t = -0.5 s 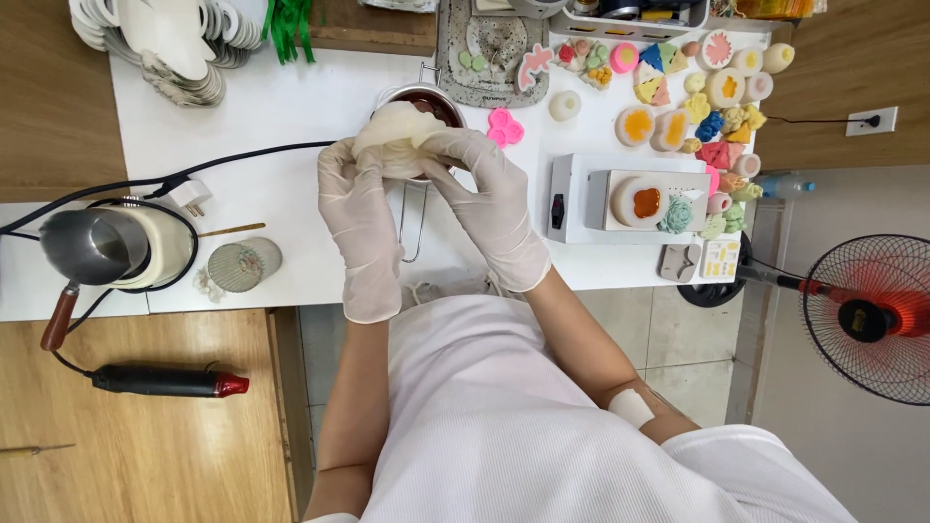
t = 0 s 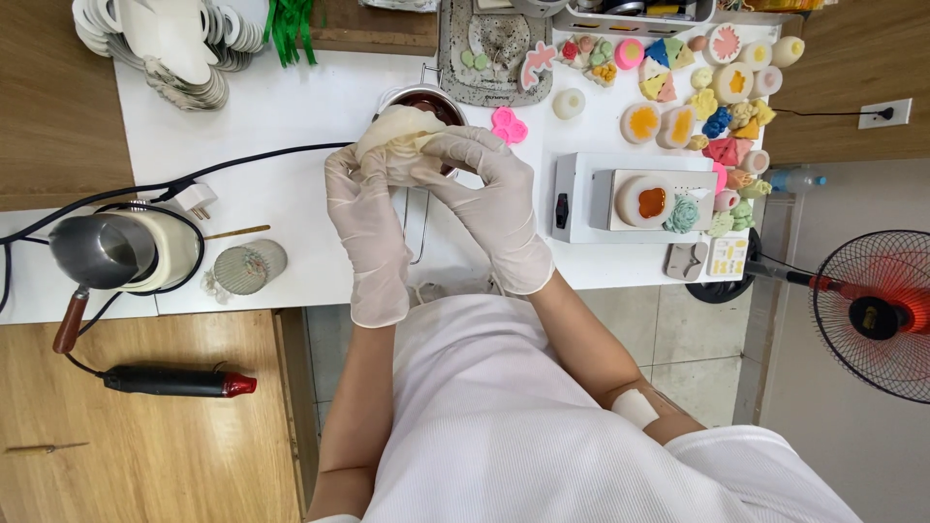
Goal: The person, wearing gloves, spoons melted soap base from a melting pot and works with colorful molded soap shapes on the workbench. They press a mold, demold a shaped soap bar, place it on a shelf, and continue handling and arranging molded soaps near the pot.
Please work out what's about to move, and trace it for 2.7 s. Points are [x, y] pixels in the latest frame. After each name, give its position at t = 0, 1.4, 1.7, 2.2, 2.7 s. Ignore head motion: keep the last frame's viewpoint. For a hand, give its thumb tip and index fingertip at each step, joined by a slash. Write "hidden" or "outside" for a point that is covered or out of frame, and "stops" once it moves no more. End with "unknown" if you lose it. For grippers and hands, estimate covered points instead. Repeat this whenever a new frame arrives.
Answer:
cream silicone flower mold: [397, 144] [407, 157] [394, 155] [349, 158] [349, 158]
small pale soap piece: hidden hidden [451, 128] [437, 117] [435, 117]
left hand: [374, 153]/[372, 154] [381, 156]/[382, 165] [373, 153]/[370, 166] [335, 160]/[318, 170] [348, 161]/[325, 141]
right hand: [423, 171]/[431, 144] [443, 169]/[453, 157] [463, 130]/[456, 131] [450, 123]/[447, 117] [455, 125]/[444, 115]

